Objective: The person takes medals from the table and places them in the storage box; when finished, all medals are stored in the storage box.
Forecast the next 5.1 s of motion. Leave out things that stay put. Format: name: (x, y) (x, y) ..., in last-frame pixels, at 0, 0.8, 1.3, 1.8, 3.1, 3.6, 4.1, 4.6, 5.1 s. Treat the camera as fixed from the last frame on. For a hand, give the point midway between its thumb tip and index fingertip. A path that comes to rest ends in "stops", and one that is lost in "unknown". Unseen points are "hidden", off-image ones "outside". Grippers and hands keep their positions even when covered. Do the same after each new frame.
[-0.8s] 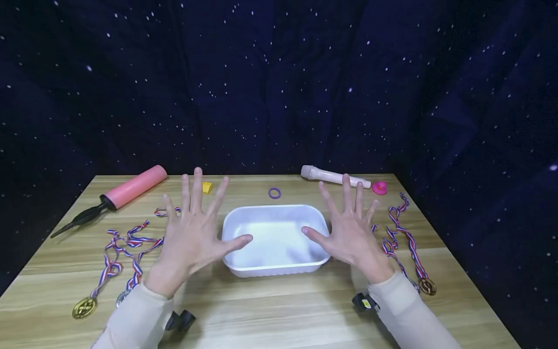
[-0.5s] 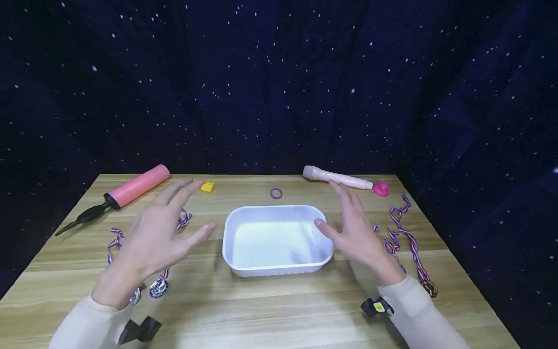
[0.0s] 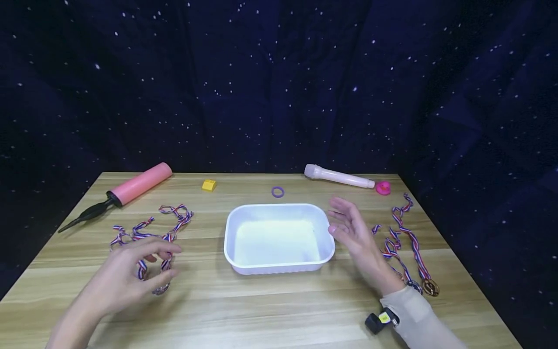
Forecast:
silver medal with striped ribbon: (160, 288) (160, 285) (169, 282) (173, 266) (177, 162) (204, 120) (243, 166) (251, 211) (259, 243)
left hand: (179, 260) (167, 284) (178, 283) (178, 269) (178, 164) (206, 124) (243, 167) (250, 210) (255, 240)
right hand: (325, 212) (319, 226) stops

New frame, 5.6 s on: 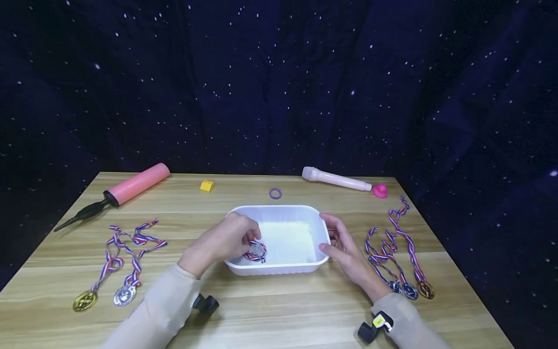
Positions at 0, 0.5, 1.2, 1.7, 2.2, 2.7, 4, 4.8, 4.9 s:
silver medal with striped ribbon: (124, 296) (124, 296) (124, 296) (124, 296) (126, 292) (125, 290) (130, 263) (134, 218) (136, 209)
left hand: (248, 240) (245, 225) (180, 228) (144, 266) (141, 286) (140, 286) (137, 262) (141, 215) (141, 206)

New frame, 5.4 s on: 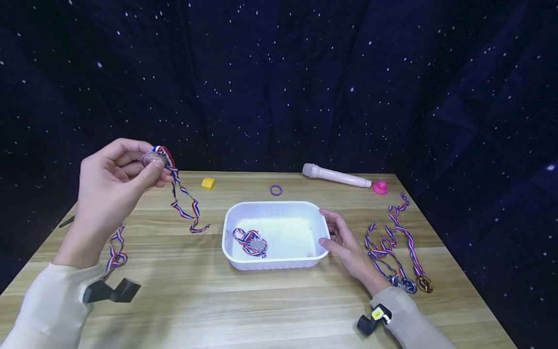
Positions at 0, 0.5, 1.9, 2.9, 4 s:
silver medal with striped ribbon: (153, 160) (179, 130) (239, 208) (248, 240) (249, 245)
left hand: (159, 160) (181, 129) (244, 213) (248, 241) (206, 213)

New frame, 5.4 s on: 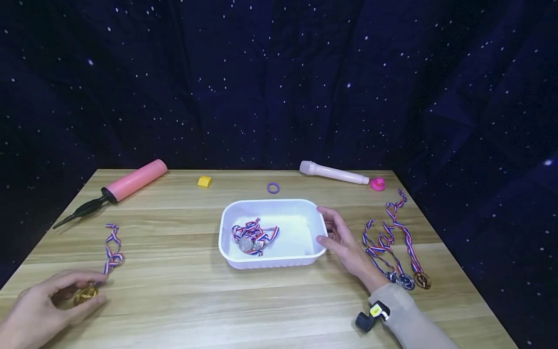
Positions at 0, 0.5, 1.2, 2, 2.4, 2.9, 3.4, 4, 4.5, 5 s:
gold medal with striped ribbon: (85, 295) (88, 295) (91, 291) (105, 253) (122, 224) (162, 191) (204, 170) (238, 204) (246, 235) (245, 243)
left hand: (107, 286) (105, 288) (108, 288) (111, 251) (130, 217) (166, 186) (202, 167) (236, 202) (244, 231) (247, 238)

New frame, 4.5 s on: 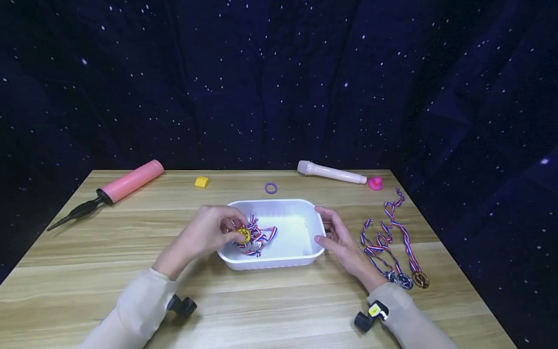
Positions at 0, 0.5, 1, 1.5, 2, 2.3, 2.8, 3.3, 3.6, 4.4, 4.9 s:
gold medal with striped ribbon: (243, 236) (243, 244) (240, 248) stops
left hand: (242, 231) (244, 238) (236, 226) (227, 222) (231, 226) stops
right hand: (310, 222) (310, 221) (310, 222) (309, 221) (308, 221) (316, 215) (364, 216) (382, 254) (381, 265) (375, 278) (375, 273)

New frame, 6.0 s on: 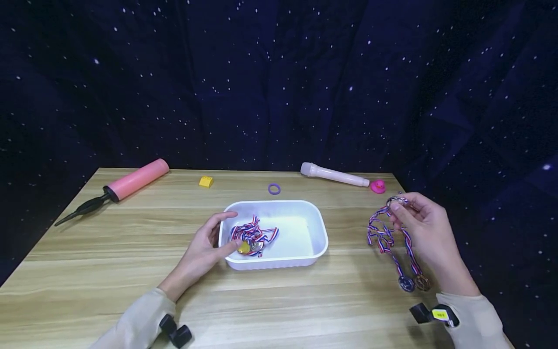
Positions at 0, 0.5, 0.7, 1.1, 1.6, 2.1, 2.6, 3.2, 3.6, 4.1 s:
silver medal with striped ribbon: (398, 202) (385, 166) (366, 161) (329, 161) (307, 189) (297, 228) (295, 246) stops
right hand: (383, 203) (371, 168) (354, 158) (320, 157) (302, 184) (294, 221) (292, 239) (291, 238) (301, 222) (351, 207)

